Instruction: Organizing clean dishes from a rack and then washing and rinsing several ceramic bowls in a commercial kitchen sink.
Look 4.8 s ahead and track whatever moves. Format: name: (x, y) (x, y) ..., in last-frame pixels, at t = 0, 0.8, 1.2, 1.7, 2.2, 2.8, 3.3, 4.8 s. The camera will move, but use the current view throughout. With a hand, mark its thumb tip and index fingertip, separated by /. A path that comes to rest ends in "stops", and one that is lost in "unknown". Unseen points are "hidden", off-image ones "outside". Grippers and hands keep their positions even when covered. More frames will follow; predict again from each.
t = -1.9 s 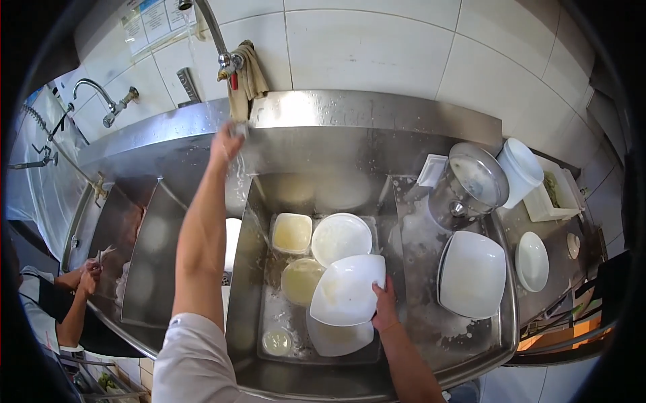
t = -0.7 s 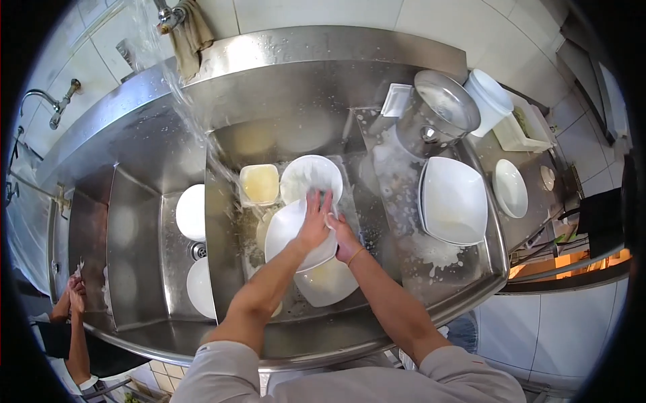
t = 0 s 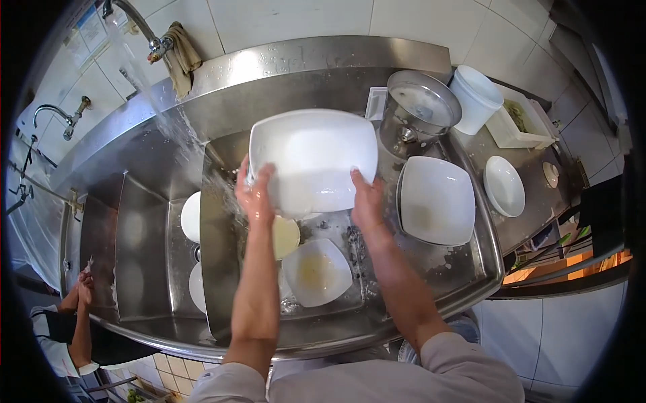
blue and green sponge: (249, 176) (303, 116) (330, 231) (247, 218) (279, 269) (219, 207) (263, 179) (279, 182)
white square ceramic bowl: (313, 161) (343, 176) (452, 198) (436, 196) stops
white square ceramic bowl: (317, 272) (317, 272) (317, 272) (317, 272) (304, 267) (256, 203) (307, 228) (327, 204)
left hand: (272, 175)/(262, 166) (327, 177)/(343, 165) (318, 223)/(333, 213) (243, 216)/(244, 211) (286, 274)/(277, 266) (231, 214)/(231, 206) (276, 184)/(274, 170) (296, 184)/(287, 169)
right hand: (351, 174)/(354, 165) (405, 183)/(404, 173) (478, 217)/(482, 212) (370, 200)/(373, 194) (331, 260)/(336, 256) (276, 202)/(281, 196) (331, 217)/(344, 206) (366, 198)/(368, 180)

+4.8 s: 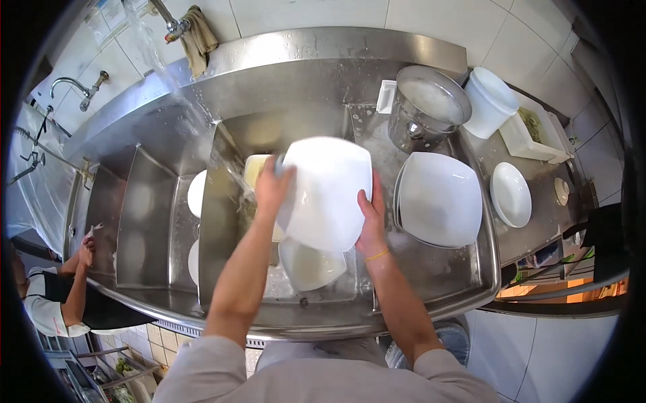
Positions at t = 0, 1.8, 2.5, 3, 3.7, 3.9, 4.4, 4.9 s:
blue and green sponge: (280, 167) (257, 236) (277, 269) (295, 178) (285, 194) (240, 145) (303, 166) (356, 185)
white square ceramic bowl: (324, 193) (444, 199) stops
white square ceramic bowl: (313, 263) (313, 263) (298, 266) (318, 203) (329, 141) (322, 134) (325, 171) (332, 171)
left hand: (296, 171)/(289, 155) (263, 229)/(266, 226) (280, 264)/(281, 257) (310, 192)/(301, 171) (302, 184)/(290, 166) (272, 159)/(257, 137) (293, 174)/(305, 167) (354, 198)/(357, 174)
right hand: (360, 191)/(366, 173) (368, 191)/(366, 187) (298, 247)/(304, 239) (323, 183)/(342, 173) (365, 177)/(365, 159) (355, 159)/(357, 152) (343, 195)/(336, 191) (370, 183)/(368, 172)

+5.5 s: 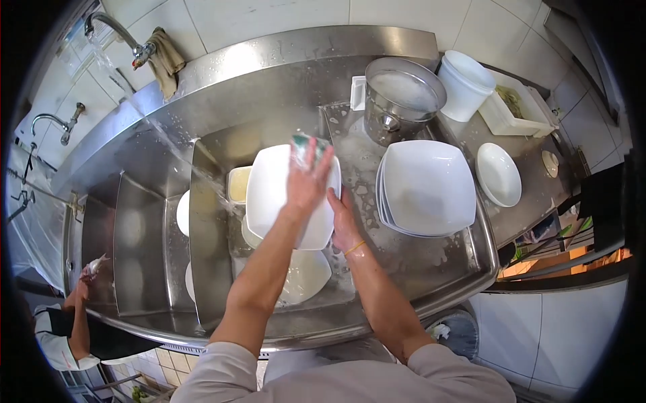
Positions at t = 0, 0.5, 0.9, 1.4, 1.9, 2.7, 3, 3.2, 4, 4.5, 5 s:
blue and green sponge: (308, 151) (339, 235) (273, 237) (223, 238) (271, 266) (282, 168) (315, 178) (237, 173) (232, 113) (267, 240) (216, 237)
white square ceramic bowl: (291, 196) (349, 156) (443, 183) (429, 178) (431, 183) (431, 183) (431, 183) (431, 183) (431, 183) (431, 183) hidden
white square ceramic bowl: (301, 275) (301, 275) (301, 275) (301, 275) (300, 272) (283, 206) (290, 201) (291, 191) (299, 163) (450, 177) (432, 175)
left hand: (315, 171)/(319, 146) (341, 217)/(340, 218) (261, 226)/(269, 219) (222, 236)/(222, 227) (276, 272)/(264, 256) (311, 187)/(291, 164) (325, 197)/(316, 170) (260, 168)/(253, 157) (237, 152)/(230, 123) (254, 230)/(268, 213) (205, 231)/(212, 215)
right hand: (331, 189)/(332, 177) (401, 182)/(406, 169) (476, 169)/(474, 167) (431, 160)/(438, 140) (315, 255)/(316, 251) (300, 188)/(314, 167) (314, 179)/(322, 162) (320, 178)/(326, 154) (350, 166)/(343, 159) (482, 174)/(482, 169) (452, 169)/(470, 154)

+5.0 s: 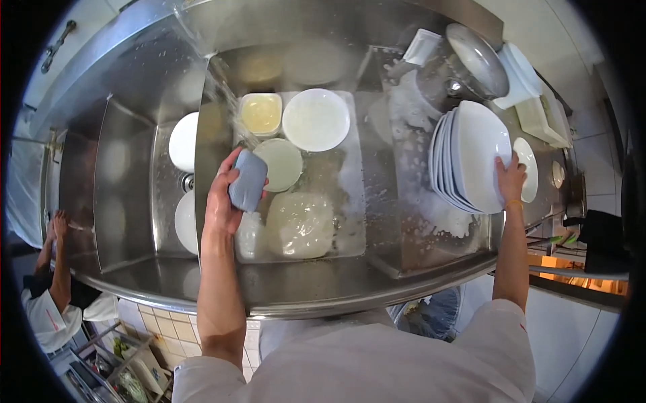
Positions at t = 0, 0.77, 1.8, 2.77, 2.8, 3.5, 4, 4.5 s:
blue and green sponge: (248, 180) (243, 172) (425, 49) (322, 132) (323, 126) (237, 121) (325, 89) (408, 73)
white square ceramic bowl: (300, 225) (305, 217) (336, 181) (345, 177) (343, 180) (374, 111) (377, 164) (547, 159)
left hand: (237, 172)/(242, 150) (222, 169)/(219, 149) (483, 74)/(485, 63) (395, 161)/(398, 131) (392, 152)/(396, 124) (332, 160)/(320, 141) (340, 170)/(360, 142) (539, 128)/(533, 108)
right hand: (500, 158)/(516, 151) (332, 216)/(332, 213) (371, 198)/(365, 178) (397, 164)/(384, 150) (397, 166)/(383, 152) (430, 156)/(420, 143) (442, 197)/(436, 183) (543, 190)/(541, 183)

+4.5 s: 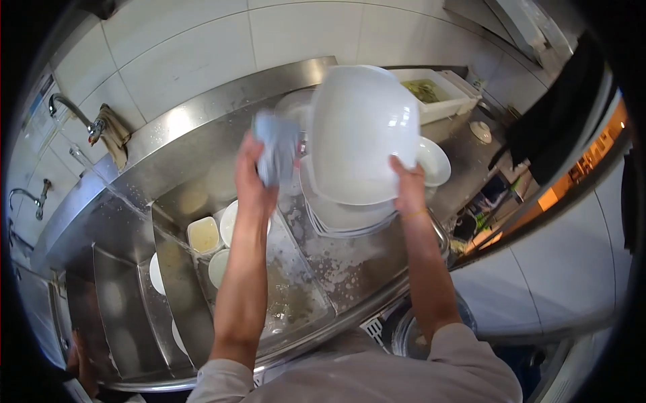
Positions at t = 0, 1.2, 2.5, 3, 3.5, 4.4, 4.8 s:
blue and green sponge: (276, 148) (295, 107) stops
white square ceramic bowl: (363, 135) (179, 255) (152, 256) (167, 241) (170, 241) (189, 230) (185, 252)
left hand: (268, 143)/(281, 126) (157, 243)/(157, 232) (145, 243)/(149, 241) (170, 253)/(168, 248) (174, 238)/(165, 225) (168, 246)/(171, 241) (158, 252)/(158, 239)
right hand: (389, 161)/(390, 155) (194, 254)/(188, 250) (141, 243)/(142, 230) (179, 235)/(172, 241) (178, 241)/(182, 231) (204, 238)/(201, 232) (215, 250)/(215, 245)

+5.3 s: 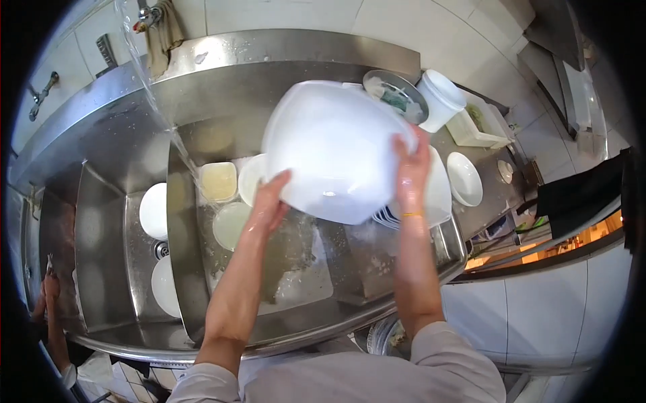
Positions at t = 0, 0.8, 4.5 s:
white square ceramic bowl: (338, 151) (432, 184) (365, 163)
left hand: (291, 175)/(293, 170) (340, 175)/(335, 155) (127, 255)/(130, 251)
right hand: (396, 143)/(402, 131) (465, 186)/(469, 179) (166, 257)/(160, 243)

